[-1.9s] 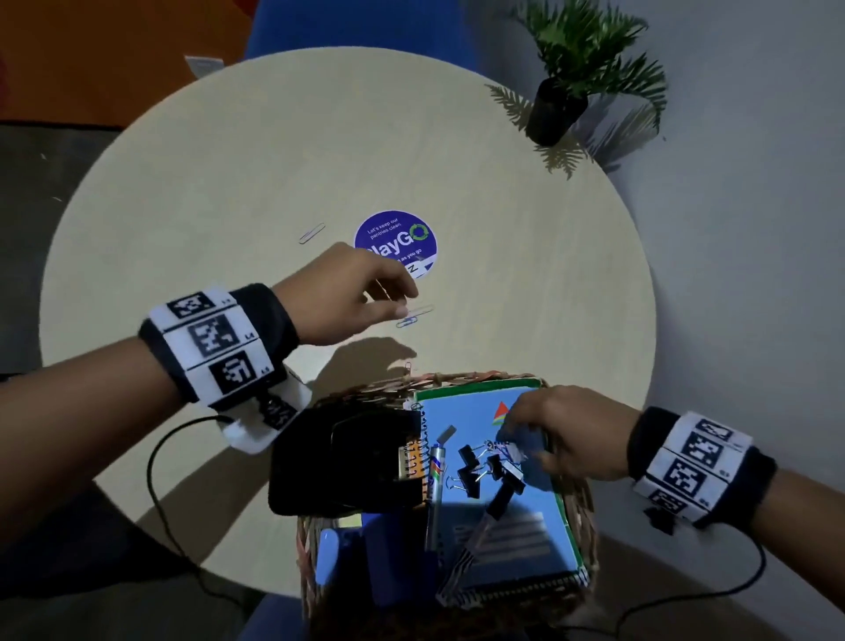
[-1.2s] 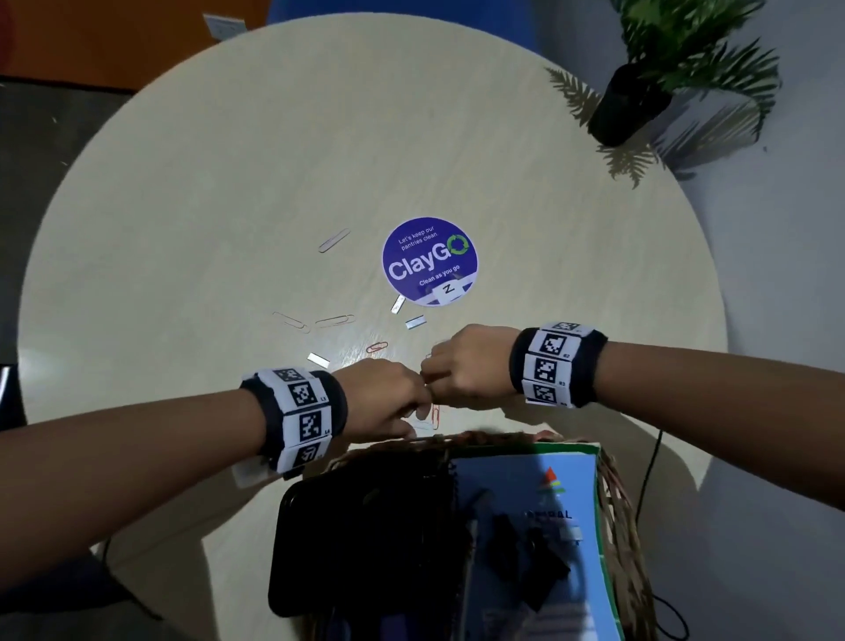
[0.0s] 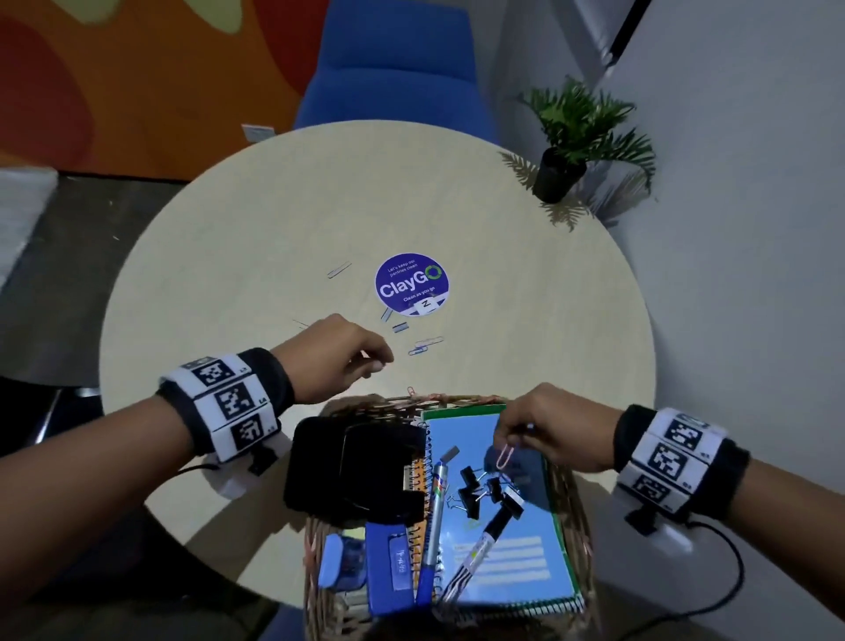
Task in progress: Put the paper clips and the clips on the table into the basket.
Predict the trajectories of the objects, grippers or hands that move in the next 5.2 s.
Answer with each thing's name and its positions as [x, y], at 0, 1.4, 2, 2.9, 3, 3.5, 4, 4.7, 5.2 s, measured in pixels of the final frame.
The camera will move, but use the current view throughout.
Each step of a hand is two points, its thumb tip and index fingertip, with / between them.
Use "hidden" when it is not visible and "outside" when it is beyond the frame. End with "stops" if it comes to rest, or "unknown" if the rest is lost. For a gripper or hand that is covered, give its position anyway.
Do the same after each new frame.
white paper clip: [322, 354] [322, 354] hidden hidden hidden [301, 318] hidden hidden hidden
pink paper clip: [429, 341] [429, 341] [427, 341] [425, 341] [424, 341] [436, 324] [501, 397] hidden hidden
red and white paper clip: [412, 393] [402, 405] [461, 401] hidden hidden hidden hidden hidden hidden
left hand: [380, 363]/[391, 362] [399, 396]/[395, 399] [451, 386]/[453, 392] [333, 357]/[337, 362] [322, 360]/[330, 368] [311, 327]/[309, 322] [479, 439]/[487, 437] [303, 312]/[306, 304] [294, 333]/[300, 329]
right hand: [514, 435]/[497, 448] [511, 345]/[506, 348] [524, 449]/[512, 429] [433, 330]/[439, 330] [435, 334]/[439, 333] [440, 326]/[439, 321] [519, 398]/[512, 400] [487, 352]/[471, 340] [420, 350]/[417, 342]

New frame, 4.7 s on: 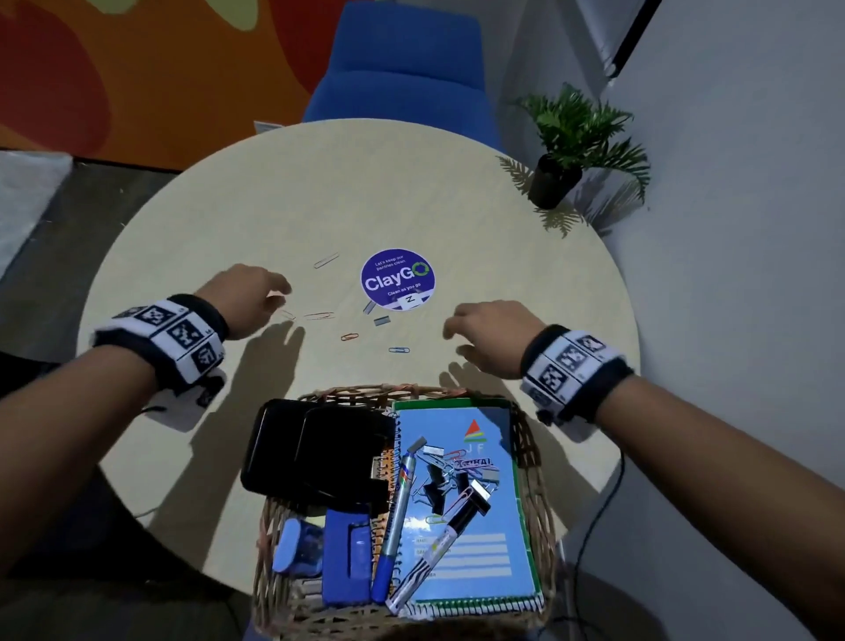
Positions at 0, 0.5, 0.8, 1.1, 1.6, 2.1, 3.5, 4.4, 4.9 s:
pale pink paper clip: [284, 312] [288, 317] [288, 326] [286, 328] [422, 412] [456, 460] hidden hidden hidden
pale pink paper clip: [318, 315] [318, 315] [318, 315] [318, 315] [318, 315] [318, 315] [261, 281] hidden hidden
blue paper clip: [382, 320] [382, 320] [382, 320] [382, 320] [382, 320] [382, 320] [442, 329] hidden hidden
blue paper clip: [399, 349] [409, 340] [416, 333] [423, 326] [482, 462] hidden hidden hidden hidden
left hand: [281, 296]/[286, 289] [275, 319]/[283, 317] [269, 318]/[272, 321] [270, 331]/[277, 326] [405, 403]/[419, 399] [449, 495]/[455, 472] [271, 283]/[275, 268] [405, 423]/[405, 405] [261, 289]/[256, 288]
right hand: [461, 347]/[447, 335] [399, 344]/[398, 337] [400, 342]/[404, 338] [430, 323]/[418, 321] [500, 454]/[487, 464] [489, 380]/[471, 371] [445, 337]/[435, 336] [457, 369]/[446, 363] [355, 323]/[351, 321]

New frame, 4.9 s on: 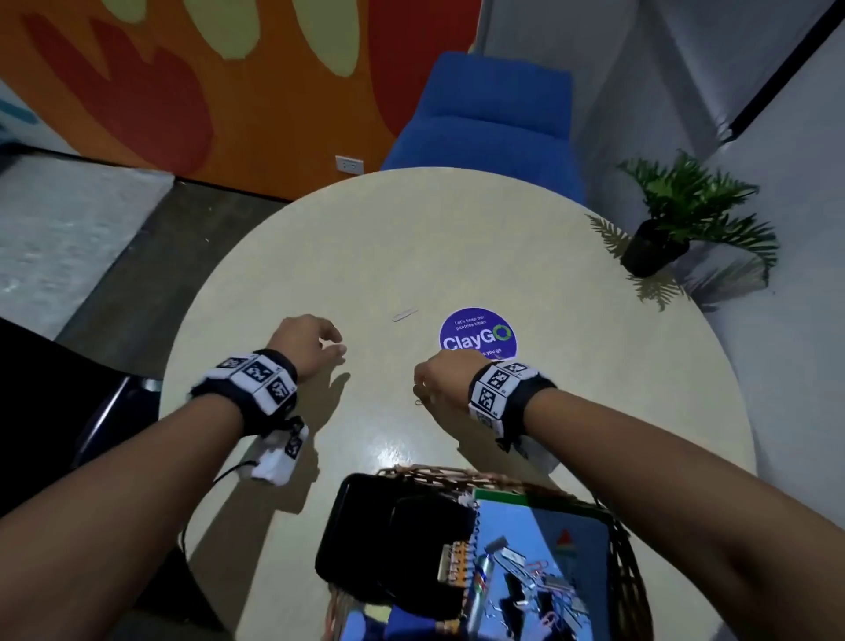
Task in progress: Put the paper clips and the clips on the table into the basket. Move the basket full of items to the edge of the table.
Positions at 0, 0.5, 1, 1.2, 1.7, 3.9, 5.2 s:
wicker basket of stationery: [482, 575] [482, 575] [482, 575] [482, 575] [482, 575] [482, 575] [461, 513]
lilac paper clip: [404, 315] [406, 311] [381, 341] [347, 351] hidden hidden hidden
small red paper clip: [420, 402] [428, 403] [502, 406] hidden hidden hidden hidden
left hand: [344, 346]/[337, 342] [406, 315]/[393, 309] [363, 346]/[368, 346] [344, 357]/[349, 355] [478, 539]/[485, 532] unknown
right hand: [433, 391]/[428, 387] [440, 393]/[438, 393] [520, 411]/[517, 410] [599, 511]/[599, 514] [592, 488]/[591, 494] unknown

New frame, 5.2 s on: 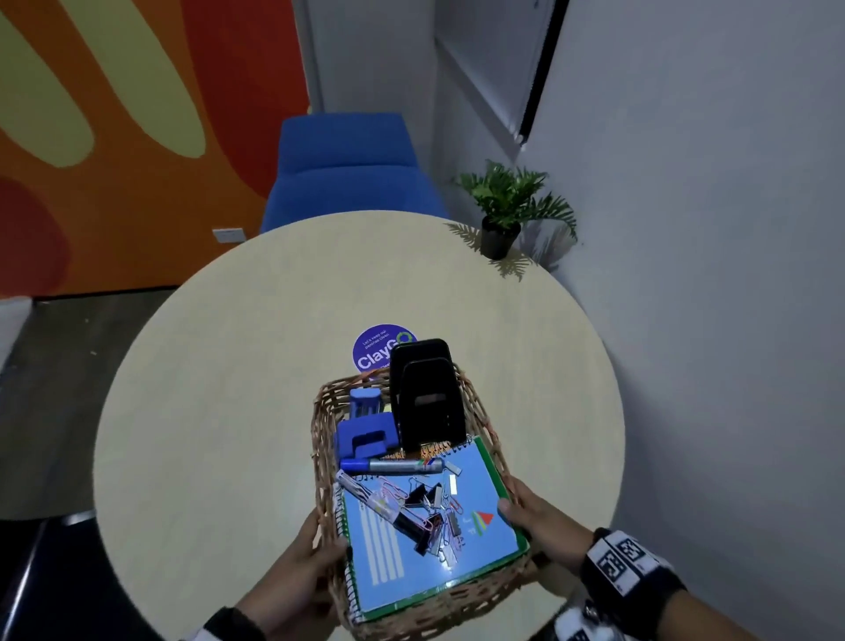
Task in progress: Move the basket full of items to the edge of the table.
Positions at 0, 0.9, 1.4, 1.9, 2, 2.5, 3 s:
wicker basket of stationery: [420, 500] [530, 338] [532, 340] [529, 337] [531, 335] [532, 336] [537, 330]
left hand: [350, 535]/[343, 498] [486, 359]/[488, 321] [499, 342]/[498, 312] [504, 335]/[489, 313] [509, 330]/[479, 315] [505, 338]/[484, 304] [511, 333]/[487, 300]
right hand: [490, 496]/[485, 471] [626, 343]/[618, 324] [618, 342]/[615, 323] [604, 331]/[620, 313] [597, 323]/[619, 297] [560, 355]/[567, 320] [567, 353]/[567, 321]

